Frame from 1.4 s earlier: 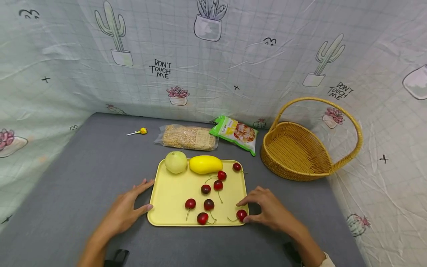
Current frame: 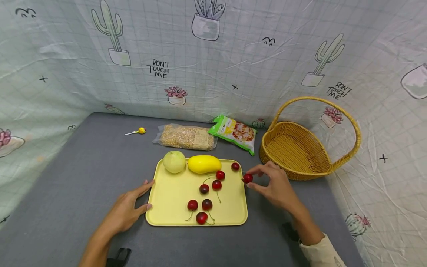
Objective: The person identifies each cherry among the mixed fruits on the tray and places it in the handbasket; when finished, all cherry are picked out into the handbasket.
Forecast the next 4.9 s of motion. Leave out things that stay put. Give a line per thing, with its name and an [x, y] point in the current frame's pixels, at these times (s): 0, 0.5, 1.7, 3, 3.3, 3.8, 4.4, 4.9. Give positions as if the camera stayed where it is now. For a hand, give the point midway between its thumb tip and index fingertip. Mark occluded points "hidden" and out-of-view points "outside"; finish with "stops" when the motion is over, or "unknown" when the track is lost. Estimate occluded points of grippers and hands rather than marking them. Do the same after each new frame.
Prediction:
red cherry: [248, 178] [257, 163] [273, 140] [275, 148] stops
right hand: [246, 182] [256, 165] [271, 140] [274, 147] [274, 147] [277, 141] [267, 144] [250, 160]

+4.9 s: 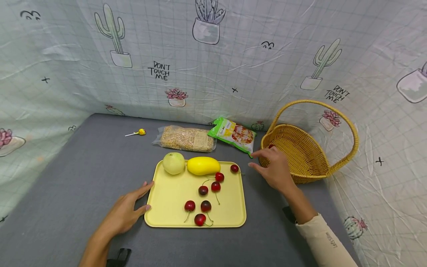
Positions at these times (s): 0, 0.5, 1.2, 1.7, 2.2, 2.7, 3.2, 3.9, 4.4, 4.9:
red cherry: [234, 168] [234, 168] [234, 169] [234, 165] [241, 156] [255, 148] [268, 144] [279, 141] stops
right hand: [249, 161] [237, 170] [233, 170] [232, 168] [238, 159] [253, 150] [267, 145] [277, 142] stops

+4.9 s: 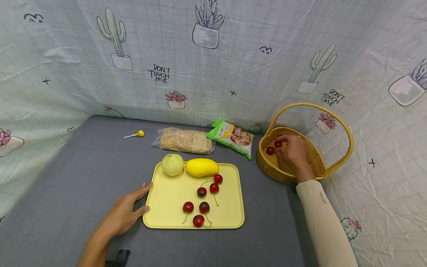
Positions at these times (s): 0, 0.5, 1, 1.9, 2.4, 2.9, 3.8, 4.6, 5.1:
red cherry: [218, 179] [218, 179] [218, 179] [218, 179] [218, 179] [218, 179] [217, 180] [231, 174] [251, 160]
right hand: [276, 144] [275, 147] [275, 147] [266, 146] [250, 159] [233, 174] [215, 182] [230, 176] [251, 162]

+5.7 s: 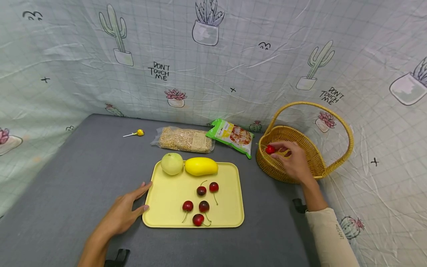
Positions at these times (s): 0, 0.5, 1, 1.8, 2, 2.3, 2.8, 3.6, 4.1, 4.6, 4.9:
right hand: [270, 150] [277, 150] [275, 154] [275, 154] [276, 151] [276, 145] [265, 150] [232, 175] [216, 185] [210, 190] [211, 192]

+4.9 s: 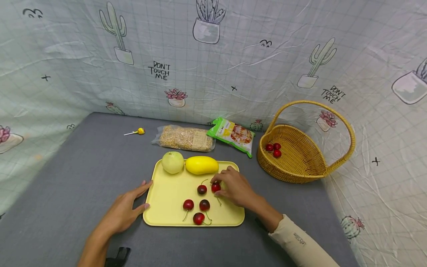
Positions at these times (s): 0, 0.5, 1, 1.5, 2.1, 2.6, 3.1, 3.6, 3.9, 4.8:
red cherry: [216, 188] [223, 176] [239, 162] [256, 151] [275, 145] [286, 146] [286, 150] [283, 151] [283, 151] [287, 151]
right hand: [211, 191] [220, 178] [235, 164] [254, 152] [274, 146] [286, 146] [285, 150] [282, 152] [282, 150] [278, 145]

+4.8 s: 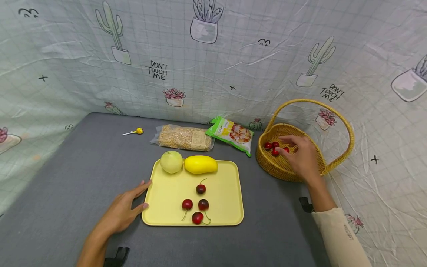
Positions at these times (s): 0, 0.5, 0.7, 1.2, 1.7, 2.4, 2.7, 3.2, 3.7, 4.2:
red cherry: [197, 218] [197, 218] [197, 218] [197, 218] [197, 218] [198, 219] [199, 219] [204, 203] [219, 183] [236, 168]
right hand: [277, 144] [261, 155] [253, 162] [229, 188] [206, 215] [196, 225] [196, 225] [201, 209] [216, 187] [233, 172]

